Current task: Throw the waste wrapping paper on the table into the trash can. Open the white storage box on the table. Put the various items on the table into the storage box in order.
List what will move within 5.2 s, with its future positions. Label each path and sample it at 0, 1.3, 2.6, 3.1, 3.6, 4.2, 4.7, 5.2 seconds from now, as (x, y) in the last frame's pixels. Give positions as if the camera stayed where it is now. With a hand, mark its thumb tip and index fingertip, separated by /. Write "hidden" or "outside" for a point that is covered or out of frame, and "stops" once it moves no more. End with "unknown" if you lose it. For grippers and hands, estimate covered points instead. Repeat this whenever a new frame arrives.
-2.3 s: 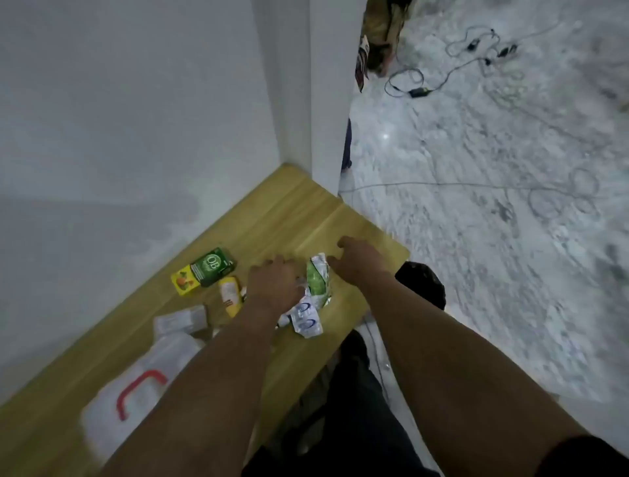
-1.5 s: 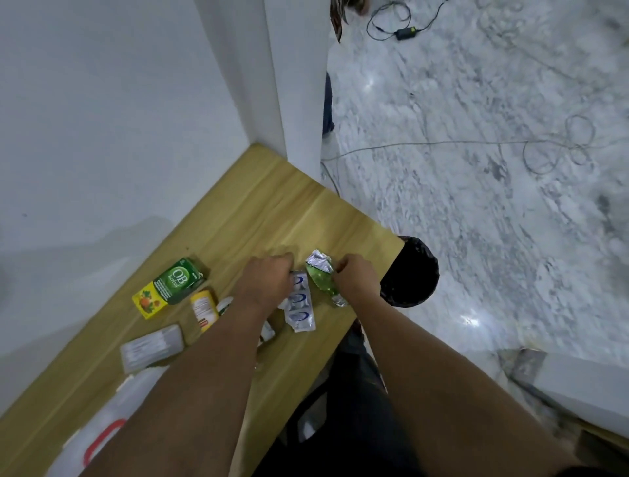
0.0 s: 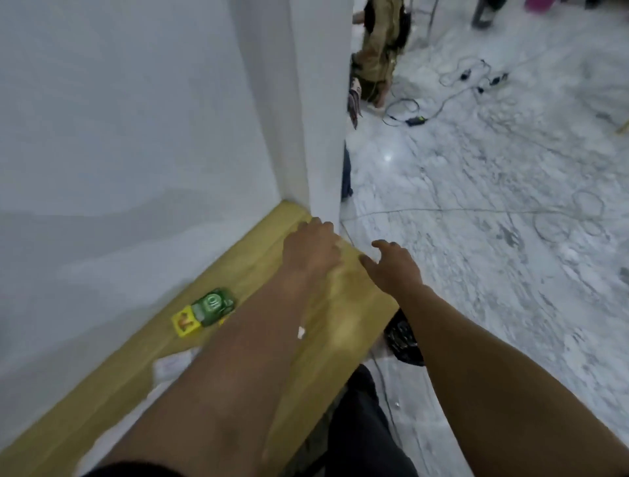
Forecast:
clear storage box lid with red handle: (123, 428) (123, 428) outside outside stops
green and yellow carton: (203, 312) (203, 312) (203, 312) (203, 312) (194, 318) (190, 312) (179, 418) (167, 454)
left hand: (336, 244)/(329, 235) (65, 439)/(37, 430) outside outside outside outside outside outside
right hand: (360, 255)/(373, 244) (83, 421)/(81, 391) (68, 449)/(94, 424) (118, 365)/(139, 324) (201, 337)/(189, 318) (198, 332)/(184, 303) (192, 421)/(162, 401) (159, 436)/(154, 433)

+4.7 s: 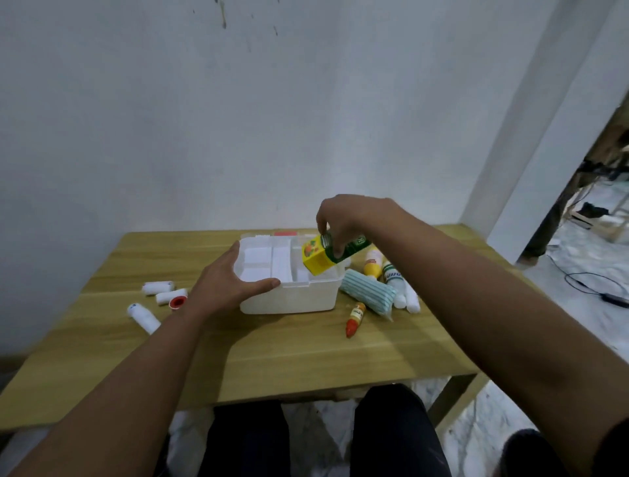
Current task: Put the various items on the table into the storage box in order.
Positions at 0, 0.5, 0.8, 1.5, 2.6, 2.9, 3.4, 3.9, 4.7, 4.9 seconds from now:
green and yellow carton: (330, 251) (299, 271) (295, 265) (297, 270) stops
small clear plastic case: hidden hidden hidden hidden (317, 255) (300, 256) (295, 261) hidden hidden hidden
right hand: (338, 259)/(326, 234) (297, 265)/(294, 262) (302, 275)/(307, 265) (344, 255)/(336, 245) (330, 254)/(322, 237) (300, 270)/(295, 250) (277, 239)/(287, 237) (267, 249)/(275, 234) (358, 298)/(365, 276) (361, 300)/(363, 274)

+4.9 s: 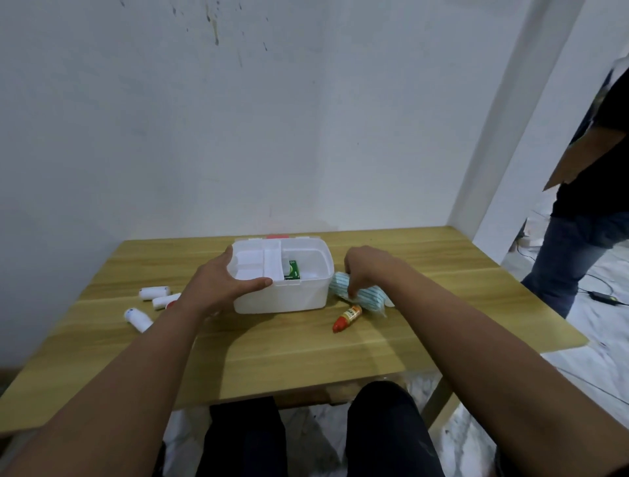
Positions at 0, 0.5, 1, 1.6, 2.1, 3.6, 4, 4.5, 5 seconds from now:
pack of teal face masks: (359, 292) (315, 261) (294, 271) hidden hidden hidden hidden hidden hidden
yellow bottle with white cap: (357, 261) (357, 261) (357, 261) (357, 261) (357, 261) (308, 249) (305, 262) stops
white bottle with green label: (375, 278) (375, 278) (375, 278) (375, 278) (375, 278) (375, 278) (375, 278) (375, 278) (368, 262)
right hand: (353, 299)/(354, 275) (321, 267)/(305, 253) (285, 259)/(287, 252) (259, 257)/(273, 244) (272, 249)/(274, 244) (308, 234)/(314, 230) (309, 248)/(306, 234) (370, 243)/(370, 242) (376, 291)/(377, 279)

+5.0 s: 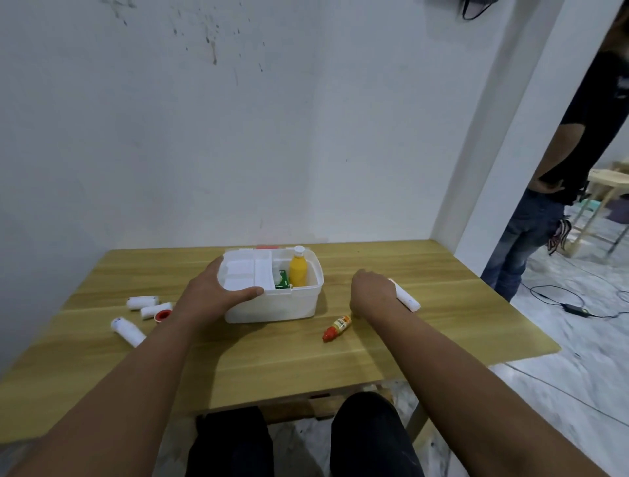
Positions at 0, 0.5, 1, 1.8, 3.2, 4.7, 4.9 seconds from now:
white bottle with green label: (359, 272) (351, 259) (304, 265) (302, 273) stops
small orange bottle with red cap: (337, 328) (337, 328) (337, 328) (337, 328) (288, 284) hidden (293, 285)
pair of long white bandage rolls: (405, 296) (405, 296) (405, 296) (405, 296) hidden (372, 290) (347, 250)
right hand: (364, 301)/(364, 289) (353, 236)/(358, 229) (301, 244)/(307, 235) (329, 316)/(317, 292) (294, 284)/(290, 275) (367, 290)/(371, 265) (338, 250)/(347, 222)

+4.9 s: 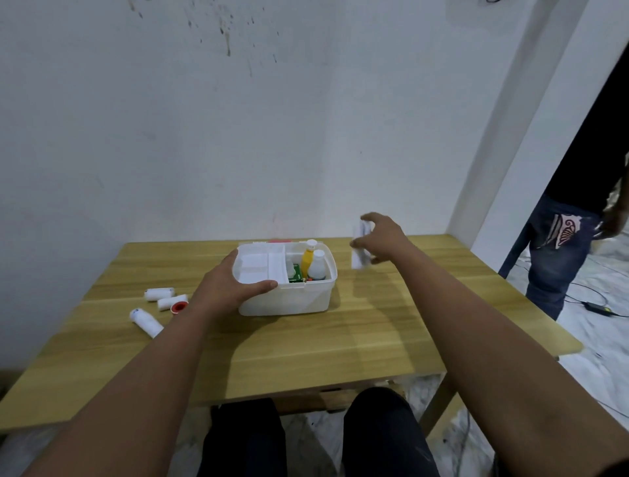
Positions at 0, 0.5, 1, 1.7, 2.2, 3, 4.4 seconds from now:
pair of long white bandage rolls: (362, 244) (325, 251) (322, 255) (323, 262) (328, 266) hidden hidden
pair of short white gauze rolls: (166, 298) (166, 298) (166, 298) (166, 298) (166, 298) (166, 298) (180, 291)
left hand: (277, 282)/(242, 250) (276, 283)/(242, 249) (274, 283)/(242, 249) (276, 283)/(246, 249) (276, 284)/(243, 251) (231, 261)/(219, 247) (174, 294)/(179, 277)
right hand: (352, 244)/(361, 215) (315, 251)/(326, 229) (310, 253)/(324, 241) (306, 270)/(316, 261) (313, 264)/(322, 269) (306, 235)/(318, 235) (304, 238)/(318, 238)

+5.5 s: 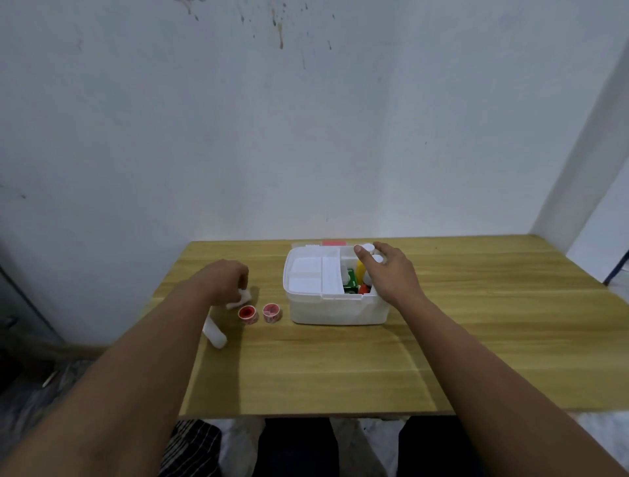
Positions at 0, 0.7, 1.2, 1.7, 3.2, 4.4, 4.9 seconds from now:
pair of short white gauze rolls: (239, 297) (244, 275) (310, 262) (307, 262) (307, 262) (307, 262) hidden
long white bandage roll: (213, 332) (213, 332) (213, 332) (213, 332) (314, 265) (329, 273) (329, 273)
pair of red tape rolls: (259, 314) (259, 314) (259, 314) (259, 314) (259, 314) (259, 298) (315, 276)
left hand: (238, 292)/(244, 285) (249, 279)/(245, 267) (307, 266)/(308, 258) (236, 266)/(250, 261) (304, 243)/(300, 250) (269, 292)/(268, 285) (319, 270)/(320, 259)
right hand: (359, 245)/(375, 241) (359, 245)/(375, 241) (360, 246)/(376, 242) (360, 247)/(374, 243) (360, 249)/(367, 253) (360, 249)/(371, 246) (358, 249)/(373, 244)

